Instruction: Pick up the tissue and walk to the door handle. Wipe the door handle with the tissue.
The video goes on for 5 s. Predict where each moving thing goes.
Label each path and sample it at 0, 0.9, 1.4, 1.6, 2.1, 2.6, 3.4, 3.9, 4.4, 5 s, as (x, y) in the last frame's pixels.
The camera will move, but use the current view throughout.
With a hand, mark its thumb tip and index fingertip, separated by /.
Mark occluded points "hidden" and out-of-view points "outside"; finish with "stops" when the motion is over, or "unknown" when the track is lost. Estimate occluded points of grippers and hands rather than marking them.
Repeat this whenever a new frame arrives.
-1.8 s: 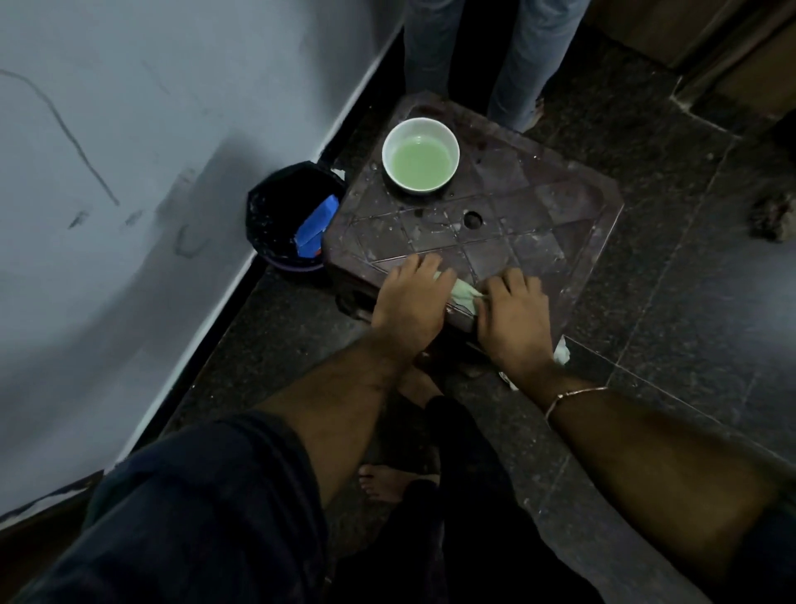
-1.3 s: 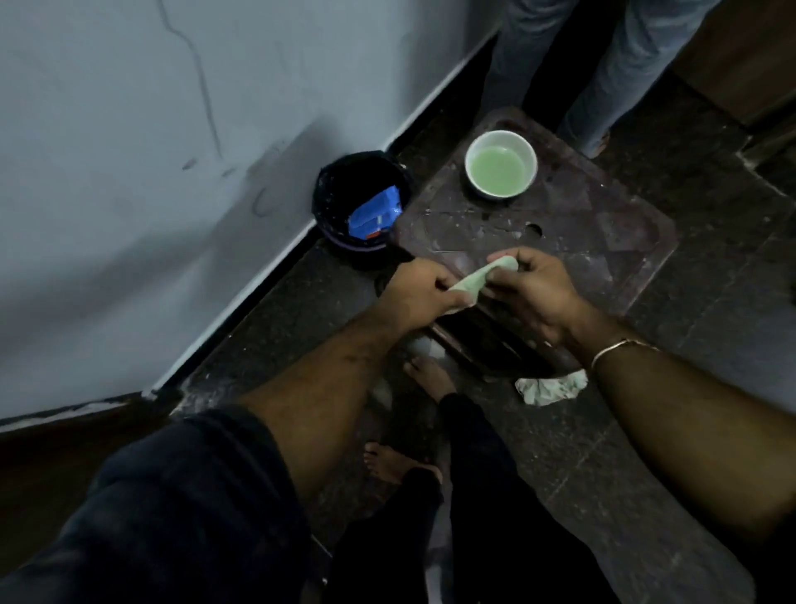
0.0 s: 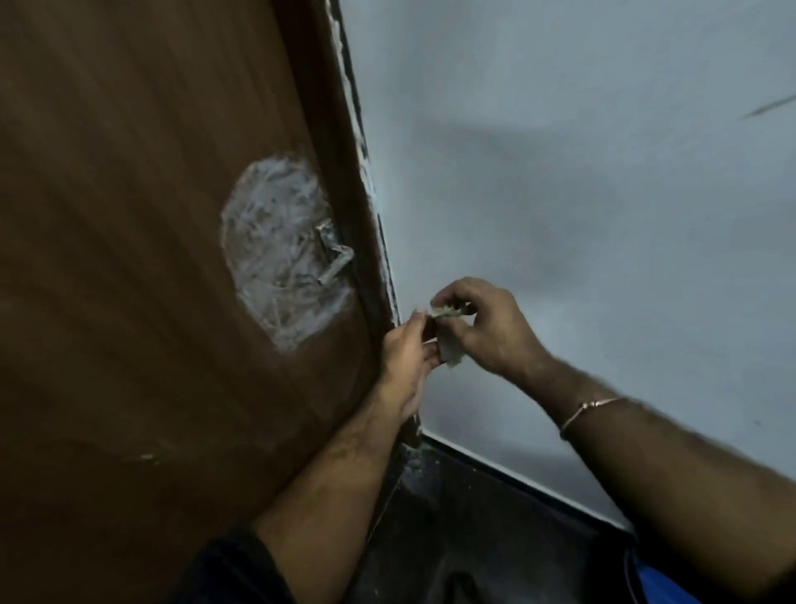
light green tissue: (448, 334) (346, 292) (344, 280) (340, 281) (331, 246) (321, 263) (329, 265) (319, 279) (319, 277) (338, 258)
left hand: (425, 311)/(447, 317) (349, 286)/(343, 280) (340, 281)/(328, 276) (332, 284)/(318, 280) (324, 283)/(319, 274) (320, 281)/(323, 276) (319, 286)/(321, 281) (309, 299)/(324, 284) (315, 288)/(321, 283) (318, 281)/(322, 280)
right hand: (442, 318)/(436, 309) (358, 277)/(354, 278) (342, 275)/(335, 274) (335, 282)/(334, 278) (339, 251)/(327, 241) (328, 273)/(320, 266) (333, 274)/(327, 262) (327, 286)/(317, 273) (329, 284)/(320, 278) (346, 264)/(337, 258)

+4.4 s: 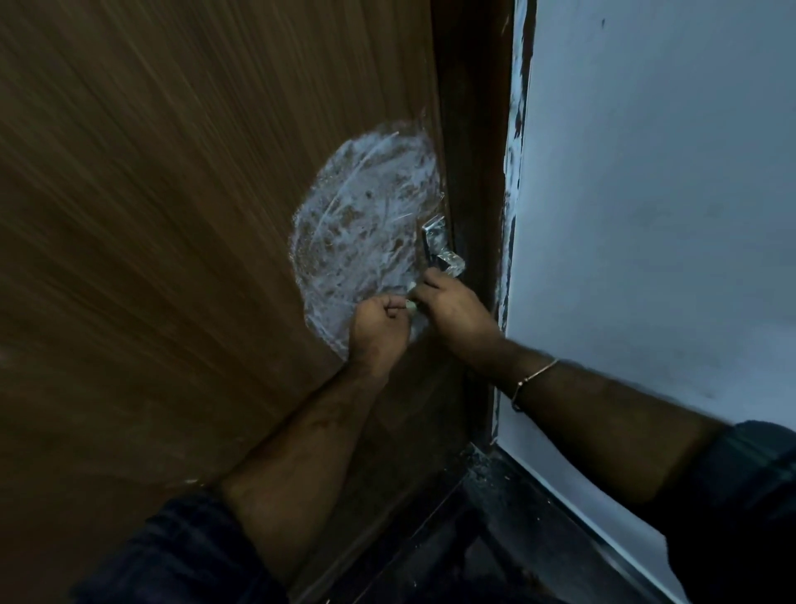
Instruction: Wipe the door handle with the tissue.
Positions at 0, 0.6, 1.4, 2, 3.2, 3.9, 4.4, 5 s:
light green tissue: (412, 303) (443, 279) (440, 331) (449, 280) (445, 257) (434, 294) (418, 328) (439, 279)
left hand: (405, 310)/(414, 308) (410, 302)/(416, 301) (402, 304)/(419, 302) (432, 279)/(435, 277) (427, 285)/(438, 288) (418, 287)/(431, 279) (415, 291)/(420, 271) (421, 292)/(429, 293)
right hand: (424, 312)/(413, 301) (452, 286)/(441, 276) (448, 324)/(446, 323) (468, 281)/(460, 267) (458, 271)/(448, 265) (444, 289)/(439, 289) (424, 317)/(423, 311) (438, 298)/(431, 277)

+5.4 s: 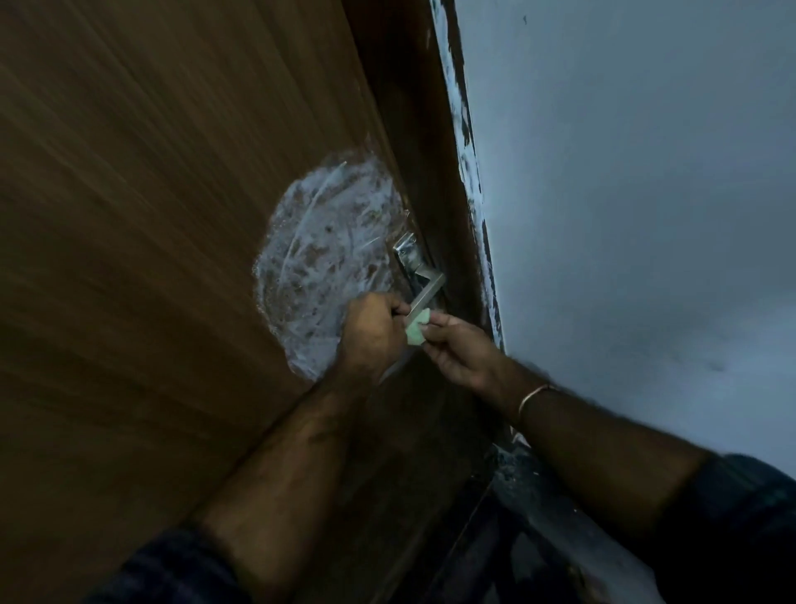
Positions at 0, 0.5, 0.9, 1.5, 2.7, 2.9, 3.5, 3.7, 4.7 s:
light green tissue: (418, 328) (422, 268) (429, 272) (399, 255) (418, 280) (425, 279) (423, 291) (430, 290) (436, 317)
left hand: (405, 314)/(411, 312) (395, 314)/(406, 308) (397, 315)/(407, 305) (397, 315)/(407, 316) (398, 271)/(401, 266) (413, 276)/(407, 266) (422, 289)/(410, 263) (419, 293)/(412, 274) (424, 293)/(427, 302)
right hand: (420, 333)/(406, 319) (429, 276)/(418, 272) (442, 273)/(431, 268) (416, 261)/(402, 256) (425, 278)/(418, 264) (437, 280)/(426, 267) (438, 282)/(431, 274) (446, 269)/(434, 273) (431, 292)/(429, 296)

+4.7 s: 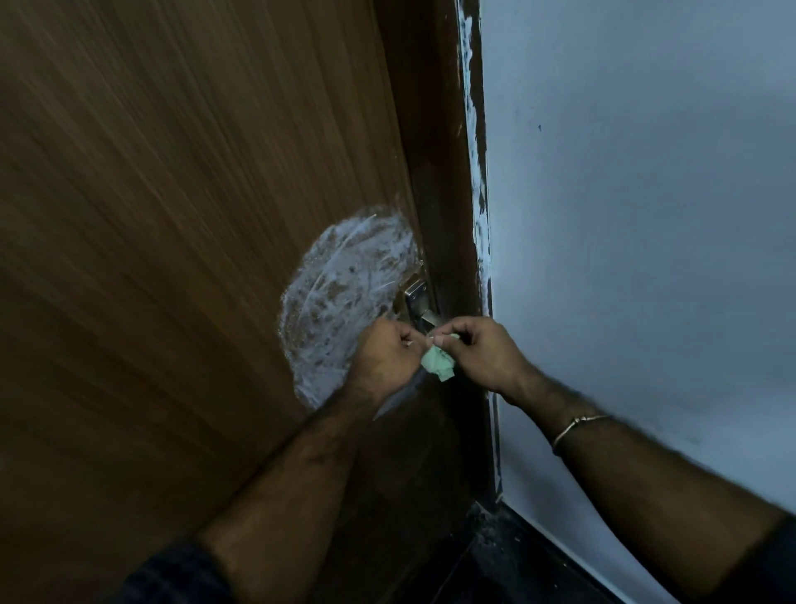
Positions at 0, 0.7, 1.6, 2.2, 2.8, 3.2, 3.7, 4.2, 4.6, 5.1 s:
light green tissue: (438, 361) (444, 297) (404, 292) (408, 283) (417, 314) (434, 322) (406, 359) (425, 326) (419, 319) (435, 311)
left hand: (429, 337)/(431, 345) (409, 339)/(409, 338) (399, 358)/(401, 359) (394, 361)/(405, 366) (395, 360)/(404, 363) (396, 359)/(405, 366) (398, 363)/(401, 366) (392, 364)/(407, 366) (390, 361)/(403, 360) (396, 365)/(405, 361)
right hand: (435, 337)/(433, 340) (449, 301)/(444, 290) (413, 313)/(401, 308) (405, 298)/(405, 294) (425, 313)/(419, 307) (449, 332)/(440, 309) (411, 370)/(405, 361) (436, 319)/(427, 311) (431, 328)/(422, 322) (448, 331)/(436, 323)

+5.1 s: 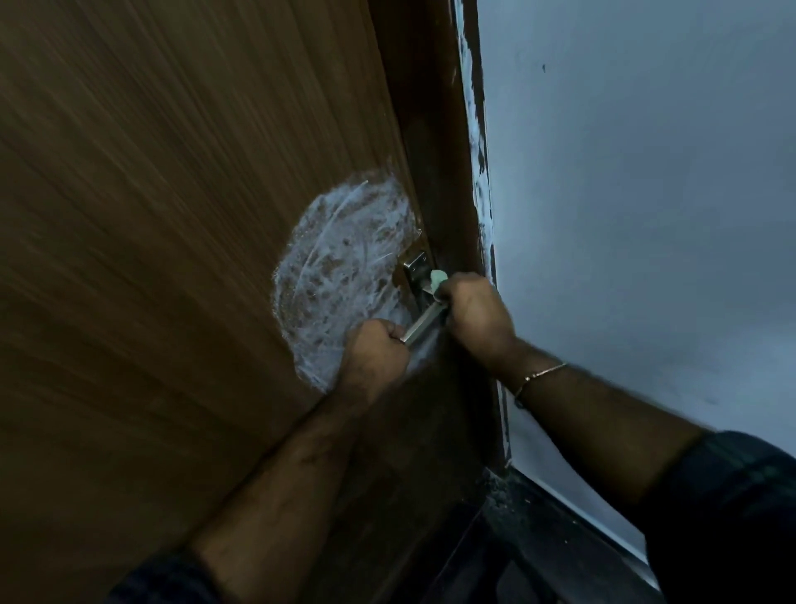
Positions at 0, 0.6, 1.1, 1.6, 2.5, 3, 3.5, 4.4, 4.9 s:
light green tissue: (437, 281) (430, 306) (422, 308) (419, 304) (457, 285) (423, 281) (444, 309) (435, 323) (427, 336)
right hand: (451, 302)/(438, 295) (429, 319)/(434, 297) (433, 322)/(425, 309) (419, 300)/(423, 304) (452, 295)/(453, 285) (430, 286)/(429, 277) (441, 309)/(434, 295) (429, 328)/(438, 314) (424, 341)/(427, 330)

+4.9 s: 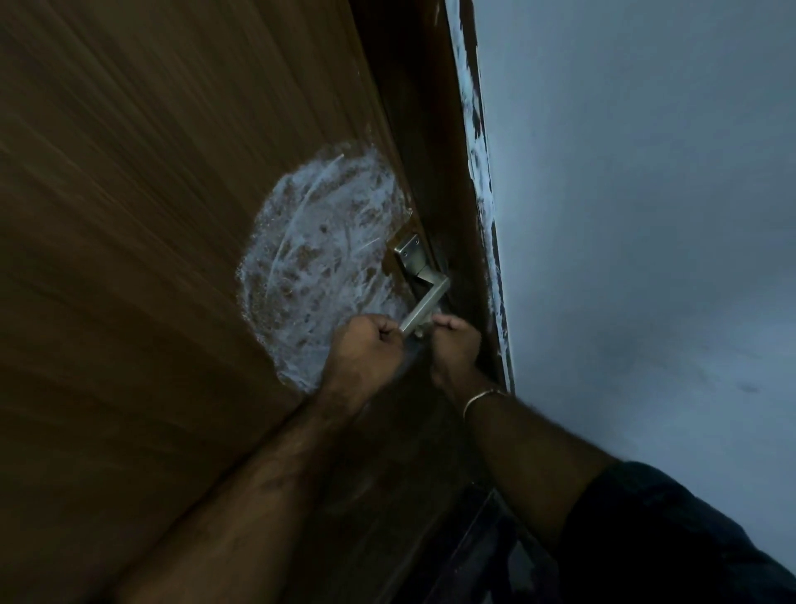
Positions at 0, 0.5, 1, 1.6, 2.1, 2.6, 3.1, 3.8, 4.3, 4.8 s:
light green tissue: (425, 326) (450, 304) (418, 274) (426, 336) (396, 330) (410, 307) (390, 338) (412, 342) (445, 274) (411, 305)
left hand: (394, 333)/(407, 344) (394, 332)/(408, 343) (392, 334)/(408, 341) (396, 353)/(412, 347) (399, 349)/(411, 342) (389, 350)/(404, 340) (386, 350)/(400, 344) (404, 362)/(416, 350) (392, 333)/(410, 328) (395, 328)/(410, 332)
right hand: (422, 332)/(425, 320) (448, 315)/(452, 297) (433, 275)/(421, 268) (431, 342)/(422, 327) (414, 348)/(396, 337) (431, 315)/(413, 301) (397, 356)/(384, 344) (409, 359)/(407, 336) (457, 291)/(446, 278) (423, 313)/(409, 302)

